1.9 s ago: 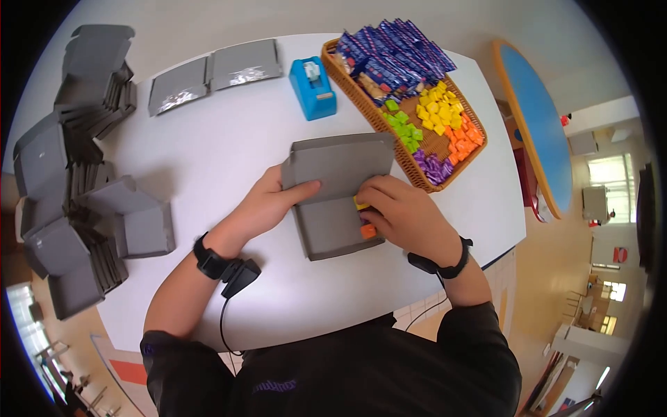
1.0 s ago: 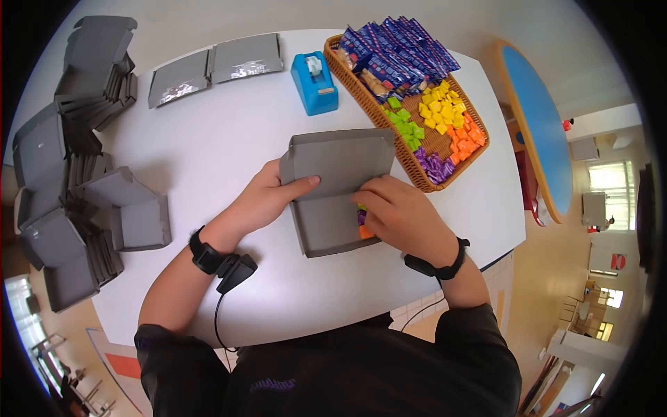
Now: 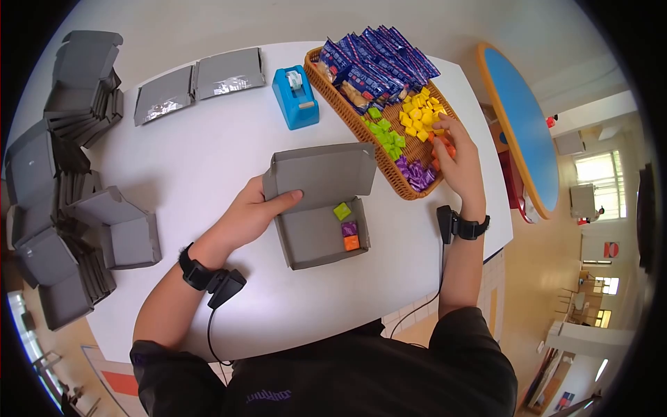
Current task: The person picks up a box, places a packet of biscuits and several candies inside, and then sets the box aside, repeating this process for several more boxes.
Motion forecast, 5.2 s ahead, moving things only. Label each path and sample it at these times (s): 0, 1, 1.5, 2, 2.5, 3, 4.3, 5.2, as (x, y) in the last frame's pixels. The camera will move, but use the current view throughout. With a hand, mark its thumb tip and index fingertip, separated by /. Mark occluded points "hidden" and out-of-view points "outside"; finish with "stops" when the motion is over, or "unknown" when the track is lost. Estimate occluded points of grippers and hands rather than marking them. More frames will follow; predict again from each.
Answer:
green wrapped candy: (342, 212) (340, 218) (341, 218) (399, 142) hidden hidden hidden hidden
orange wrapped candy: (351, 243) (351, 243) (351, 243) (351, 243) (351, 243) (351, 243) (351, 246) (463, 132)
right hand: (436, 140)/(436, 127) (356, 225)/(347, 216) (359, 216)/(350, 208) (407, 149)/(406, 140) (372, 221)/(372, 207) (357, 241)/(355, 231) (356, 249)/(358, 244) (471, 134)/(470, 130)

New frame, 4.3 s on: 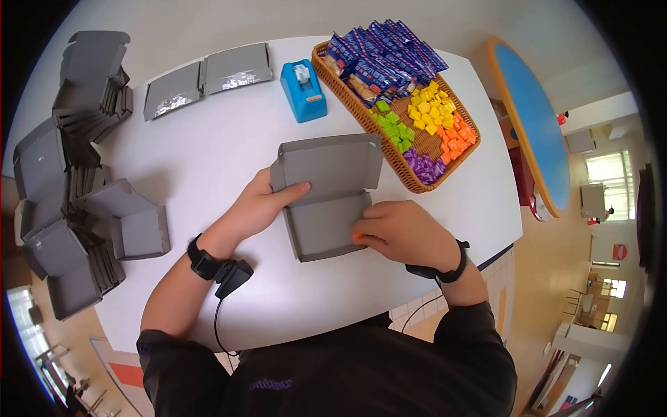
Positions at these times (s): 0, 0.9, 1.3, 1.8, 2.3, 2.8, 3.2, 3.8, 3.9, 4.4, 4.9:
grey cardboard box: (327, 198) (327, 197) (329, 197) (329, 198) (326, 199) (332, 193) (332, 192) (307, 194) (278, 207) (123, 225) (125, 229)
orange wrapped candy: (357, 238) (472, 126) hidden hidden hidden hidden hidden hidden hidden hidden hidden
left hand: (306, 183)/(315, 170) (305, 182)/(314, 169) (308, 183)/(317, 171) (305, 186)/(314, 174) (301, 186)/(313, 171) (301, 190)/(314, 168) (302, 189)/(315, 169) (282, 193)/(281, 153) (237, 208)/(220, 164) (91, 233)/(75, 210) (104, 231)/(61, 197)
right hand: (363, 241)/(364, 236) (480, 128)/(479, 124) (416, 155)/(418, 150) (370, 188)/(393, 196) (362, 179)/(386, 185) (360, 176)/(365, 177) (358, 176)/(350, 159) (356, 198)/(345, 188) (353, 211)/(342, 199) (348, 211)/(342, 202) unknown

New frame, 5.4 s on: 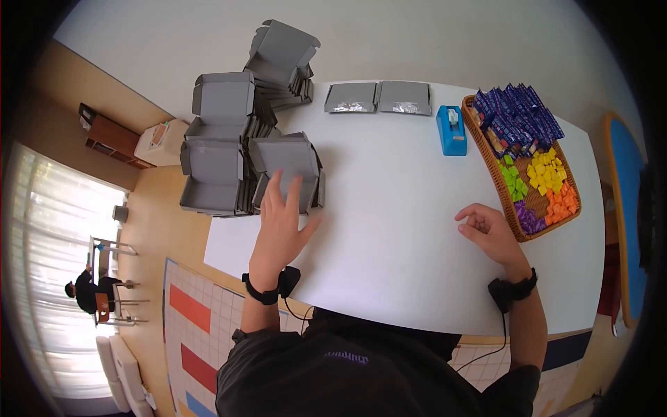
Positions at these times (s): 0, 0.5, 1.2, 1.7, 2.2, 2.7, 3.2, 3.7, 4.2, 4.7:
grey cardboard box: (404, 97) (404, 97) (414, 119) (430, 208) (438, 215) (439, 210) (445, 217) stops
blue biscuit packet: hidden hidden hidden hidden (427, 242) (427, 242) (434, 247) (438, 244) (439, 243) (435, 259)
left hand: (312, 212)/(298, 175) (365, 225)/(375, 189) (422, 153)/(424, 111) (427, 230)/(453, 200) (428, 176)/(430, 161) (428, 186)/(432, 180) (431, 188)/(442, 192) (434, 193)/(444, 198) stops
right hand: (460, 230)/(458, 223) (461, 229)/(460, 223) (462, 229)/(461, 224) (466, 219)/(465, 206) (470, 225)/(473, 217) (472, 229)/(483, 229) (448, 254)/(451, 223) (447, 255)/(453, 213) (445, 247)/(453, 218) (450, 248)/(451, 237)

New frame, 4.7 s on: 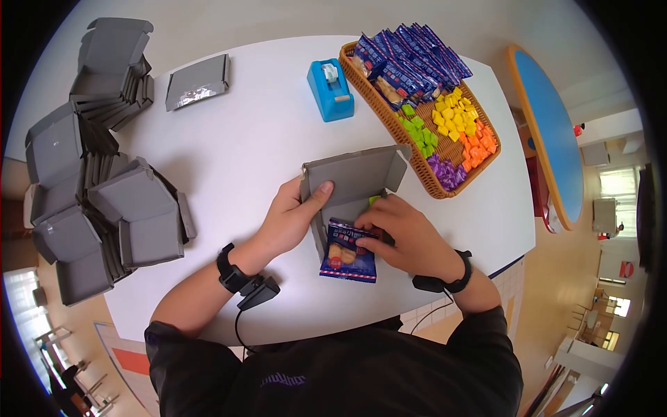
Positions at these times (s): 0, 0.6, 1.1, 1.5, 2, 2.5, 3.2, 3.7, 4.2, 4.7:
blue biscuit packet: (349, 251) (449, 157) (392, 85) (387, 86) (384, 85) hidden hidden hidden hidden hidden
purple wrapped candy: (369, 223) (369, 223) (369, 223) (369, 223) (369, 223) (372, 221) (463, 183) (450, 184) hidden hidden
left hand: (329, 182)/(340, 176) (328, 180)/(341, 175) (329, 182)/(343, 179) (329, 181)/(343, 179) (328, 179)/(341, 178) (317, 168)/(339, 172) (317, 168)/(336, 166) (317, 169)/(335, 166) (321, 170)/(336, 168) (322, 172)/(336, 171)
right hand: (365, 240)/(364, 227) (470, 147)/(472, 140) (416, 75)/(420, 72) (406, 82)/(411, 77) (424, 105)/(433, 97) (382, 229)/(374, 215) (468, 180)/(466, 174) (455, 186)/(460, 181) (394, 213)/(390, 201) (387, 218)/(378, 209)

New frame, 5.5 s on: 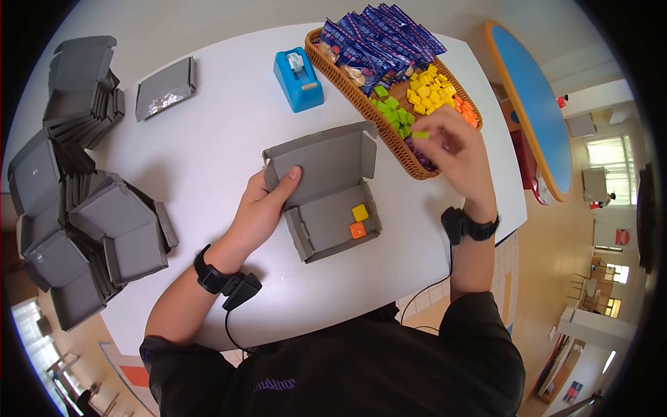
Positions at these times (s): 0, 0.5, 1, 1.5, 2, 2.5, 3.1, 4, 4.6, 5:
green wrapped candy: (420, 134) (405, 110) hidden hidden hidden hidden hidden hidden hidden hidden
yellow wrapped candy: (361, 213) (361, 213) (361, 213) (367, 213) (448, 109) hidden hidden hidden hidden hidden
orange wrapped candy: (357, 230) (357, 230) (357, 230) (357, 230) (357, 230) (357, 230) (362, 228) (450, 133) hidden hidden
left hand: (292, 165)/(310, 160) (292, 165)/(310, 160) (293, 165)/(310, 161) (292, 164)/(308, 162) (292, 165)/(308, 159) (294, 165)/(309, 160) (293, 165)/(307, 162) (292, 166)/(306, 160) (298, 172)/(311, 163) (299, 181)/(311, 163)
right hand: (417, 146)/(415, 131) (412, 115)/(412, 105) (390, 203)/(385, 190) (370, 220)/(368, 211) (450, 115)/(453, 105) (423, 147)/(424, 137) (366, 229)/(368, 222) (457, 135)/(457, 128) (384, 168)/(386, 153) (369, 188)/(357, 171)

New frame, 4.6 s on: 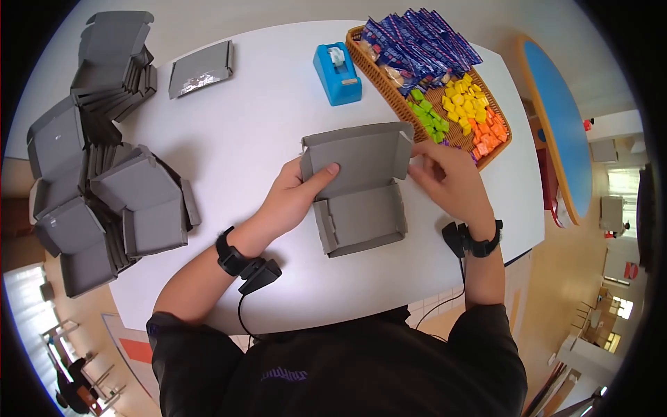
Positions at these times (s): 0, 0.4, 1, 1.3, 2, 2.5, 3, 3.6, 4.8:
grey cardboard box: (356, 189) (352, 192) (341, 191) (215, 215) (142, 217) (138, 208) (129, 210) (131, 201) (132, 206)
grey cardboard box: (200, 69) (200, 69) (200, 69) (200, 69) (200, 69) (200, 69) (200, 69) (200, 69) (325, 167)
left hand: (333, 164)/(346, 157) (333, 172)/(346, 157) (325, 160)/(326, 133) (168, 203)/(148, 151) (201, 260)/(173, 228) (176, 266)/(178, 260) (159, 265)/(163, 258) (177, 243)/(167, 225) (331, 208)/(340, 149)
right hand: (416, 170)/(420, 155) (400, 188)/(390, 170) (393, 201)/(381, 180) (386, 201)/(379, 186) (381, 205)/(378, 193) (381, 208)/(378, 194) (381, 210)/(379, 195) stops

